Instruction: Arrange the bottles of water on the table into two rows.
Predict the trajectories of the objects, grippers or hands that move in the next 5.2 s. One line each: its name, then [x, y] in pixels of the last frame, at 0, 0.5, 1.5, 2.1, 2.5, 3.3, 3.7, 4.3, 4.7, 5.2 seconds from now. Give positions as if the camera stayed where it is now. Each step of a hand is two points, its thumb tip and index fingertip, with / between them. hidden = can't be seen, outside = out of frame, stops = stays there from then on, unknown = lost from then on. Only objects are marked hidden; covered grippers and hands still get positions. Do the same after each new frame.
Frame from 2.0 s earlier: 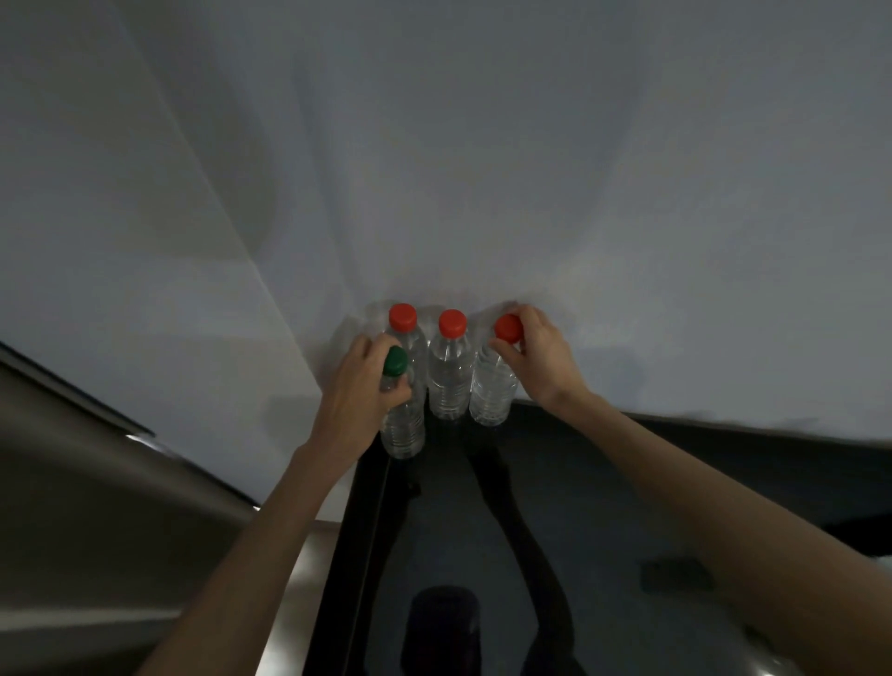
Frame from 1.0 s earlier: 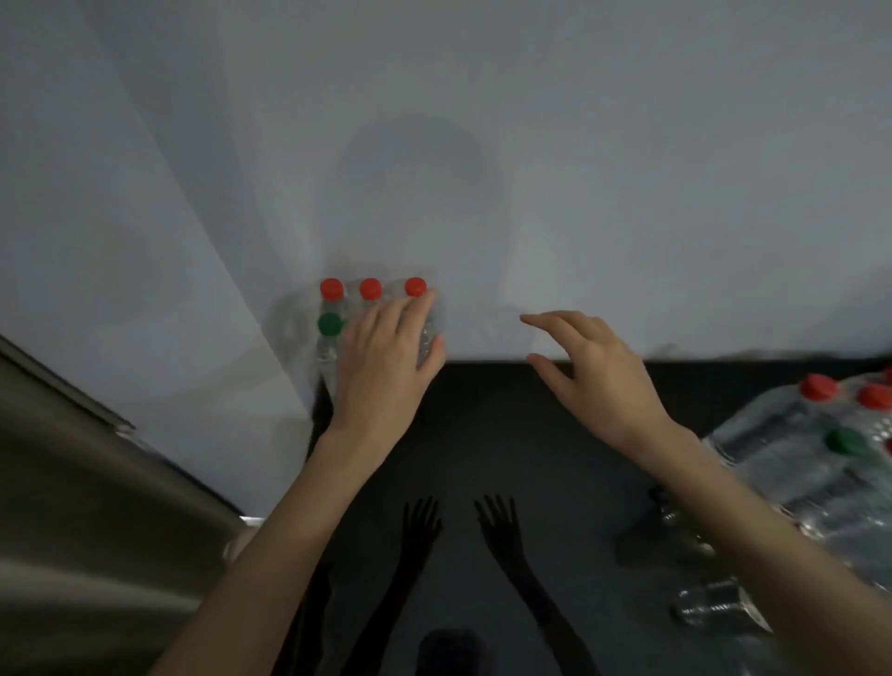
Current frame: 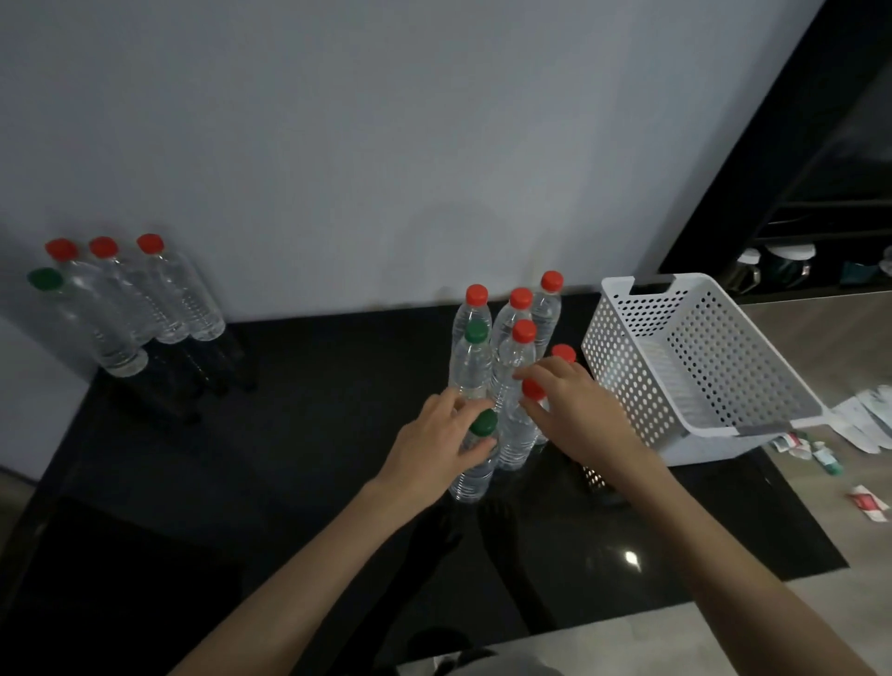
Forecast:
clear water bottle with green cap: [475, 463] [463, 455] [206, 392] [112, 320] [115, 311] [90, 301] [111, 312] [123, 318] stops
clear water bottle with red cap: [520, 429] [514, 435] [304, 347] [217, 303] [204, 287] [221, 285] stops
left hand: [496, 440]/[495, 397] [475, 423]/[462, 407] [198, 353]/[182, 345] [107, 292]/[92, 285] [113, 279]/[103, 272] [57, 282]/[40, 248] [60, 287]/[58, 274] [54, 287]/[51, 265] [29, 273]/[19, 237] [259, 315]/[268, 290]
right hand: [521, 402]/[516, 373] [499, 400]/[524, 387] [289, 312]/[297, 303] [196, 272]/[208, 261] [180, 256]/[190, 246] [117, 265]/[122, 244] [95, 284]/[93, 269] [84, 286]/[82, 266] [106, 275]/[90, 237] [327, 316]/[325, 284]

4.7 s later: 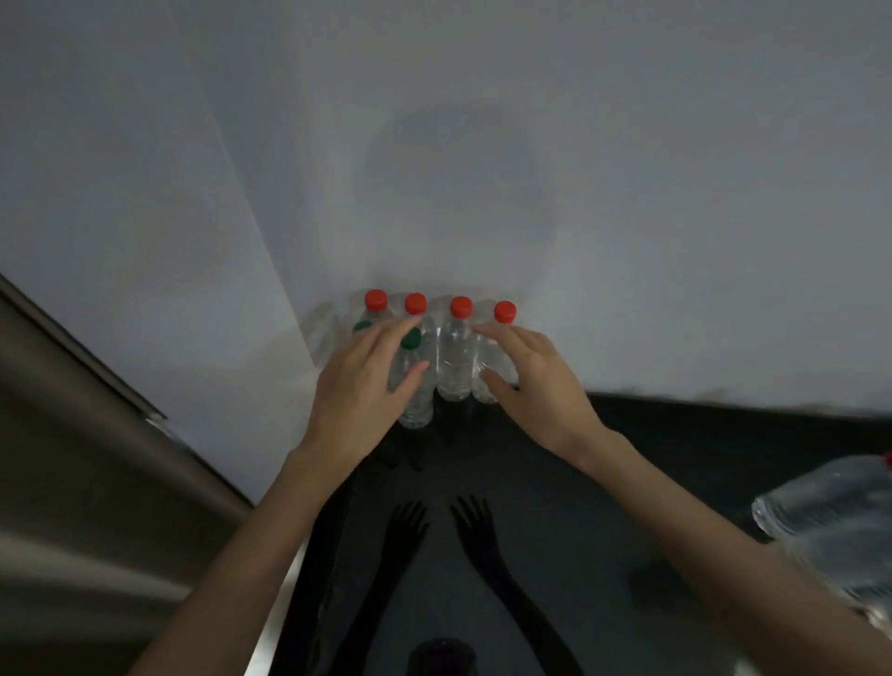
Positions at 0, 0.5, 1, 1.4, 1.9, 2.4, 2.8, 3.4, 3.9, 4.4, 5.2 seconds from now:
clear water bottle with green cap: [364, 332] [364, 332] [364, 332] [364, 332] [364, 332] [364, 332] [364, 332] [364, 332] [364, 332] [371, 377] [367, 380]
clear water bottle with green cap: outside outside outside outside [886, 618] [712, 591] [524, 442] [466, 386] [466, 382] [458, 384] [449, 382]
clear water bottle with red cap: outside outside outside outside outside [774, 553] [623, 444] [539, 363] stops
left hand: [422, 365]/[414, 319] [748, 500]/[743, 458] outside outside outside [712, 554]/[709, 542] [527, 412]/[525, 404] [465, 356]/[462, 336] [464, 362]/[462, 314] [396, 357]/[365, 315] [403, 383]/[370, 331]
right hand: [488, 374]/[479, 326] [829, 514]/[824, 465] outside outside outside [811, 527]/[807, 499] [638, 413]/[643, 394] [546, 336]/[552, 321] [544, 334]/[545, 302] [457, 388]/[467, 330] [486, 381]/[483, 333]

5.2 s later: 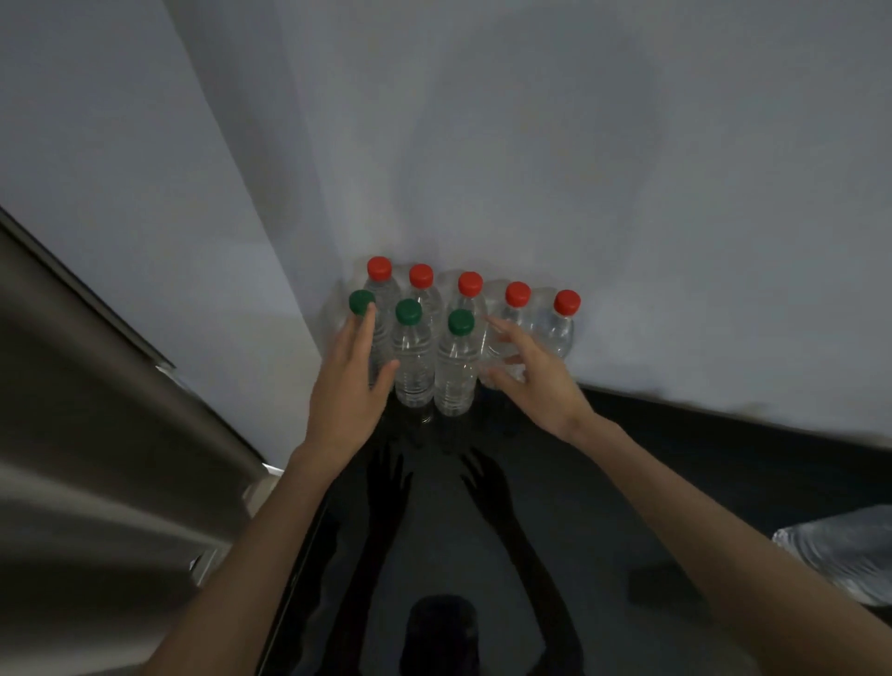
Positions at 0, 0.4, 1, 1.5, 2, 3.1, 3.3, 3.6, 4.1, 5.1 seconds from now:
clear water bottle with red cap: outside outside outside outside [889, 580] [580, 493] [535, 437] [511, 393] [511, 382] [499, 374]
clear water bottle with red cap: outside outside outside outside outside [671, 499] [614, 451] [563, 405] [546, 387] [542, 385]
left hand: [396, 359]/[366, 300] [566, 431]/[555, 372] outside outside outside [595, 462]/[590, 435] [549, 411]/[547, 384] [518, 364]/[519, 346] [502, 375]/[505, 331] [479, 396]/[496, 414]
right hand: [486, 367]/[489, 314] [684, 458]/[682, 403] outside outside outside [694, 469]/[706, 460] [625, 417]/[640, 409] [568, 371]/[583, 365] [556, 359]/[564, 336] [538, 404]/[565, 385]

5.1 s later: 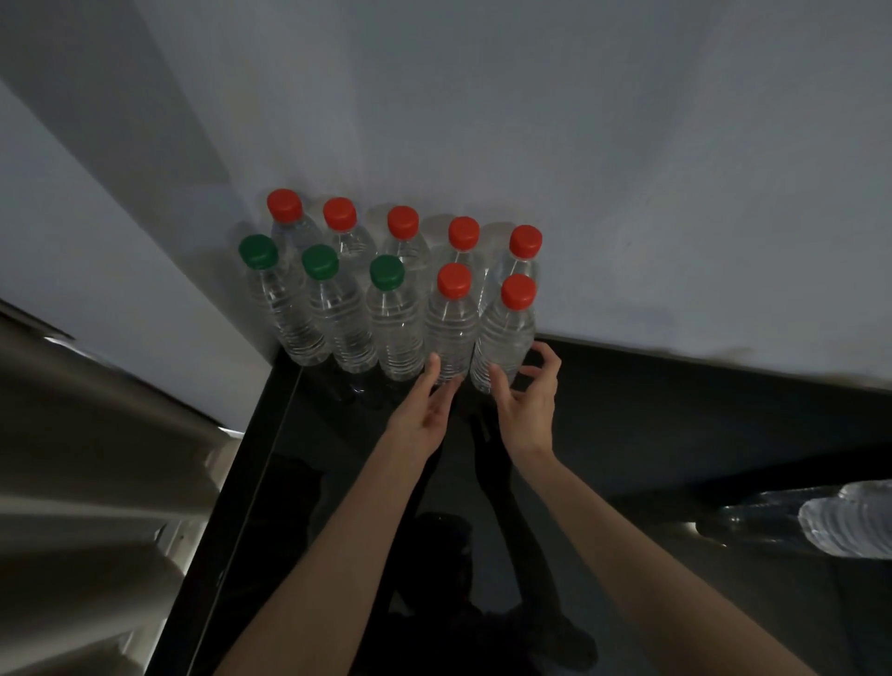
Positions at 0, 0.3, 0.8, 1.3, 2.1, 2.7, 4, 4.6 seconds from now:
clear water bottle with red cap: [853, 525] [853, 525] [853, 525] [853, 525] [882, 514] [867, 523] [464, 430] [465, 428]
clear water bottle with red cap: outside outside outside outside outside outside [588, 425] [581, 374]
left hand: [427, 359]/[450, 377] [436, 360]/[444, 371] [398, 345]/[408, 357] [578, 465]/[579, 427] outside outside [498, 432]/[488, 409] [506, 456]/[491, 377]
right hand: [493, 367]/[526, 342] [491, 371]/[526, 338] [491, 379]/[520, 319] [690, 471]/[689, 411] outside outside [576, 374]/[592, 350] [584, 322]/[604, 308]

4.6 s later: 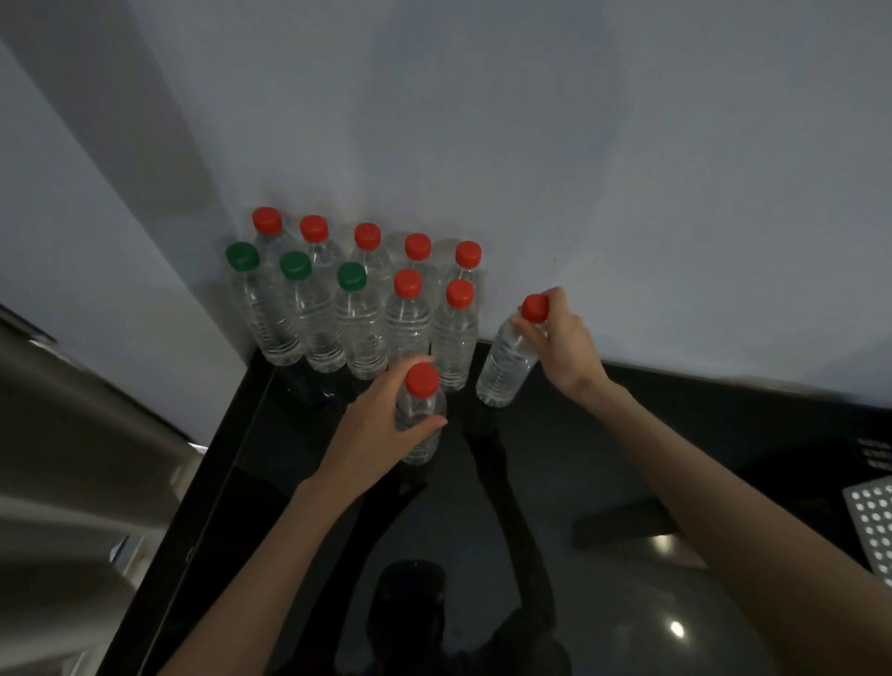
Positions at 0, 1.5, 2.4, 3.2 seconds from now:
clear water bottle with red cap: [421, 418] [511, 362] [503, 348] [500, 349]
clear water bottle with red cap: [509, 358] [520, 284] stops
left hand: [447, 424]/[434, 358] [530, 387]/[512, 340] [470, 391]/[459, 358] [419, 326]/[409, 258]
right hand: [513, 318]/[531, 309] [512, 333]/[515, 315] [499, 305]/[516, 290] [494, 355]/[524, 300]

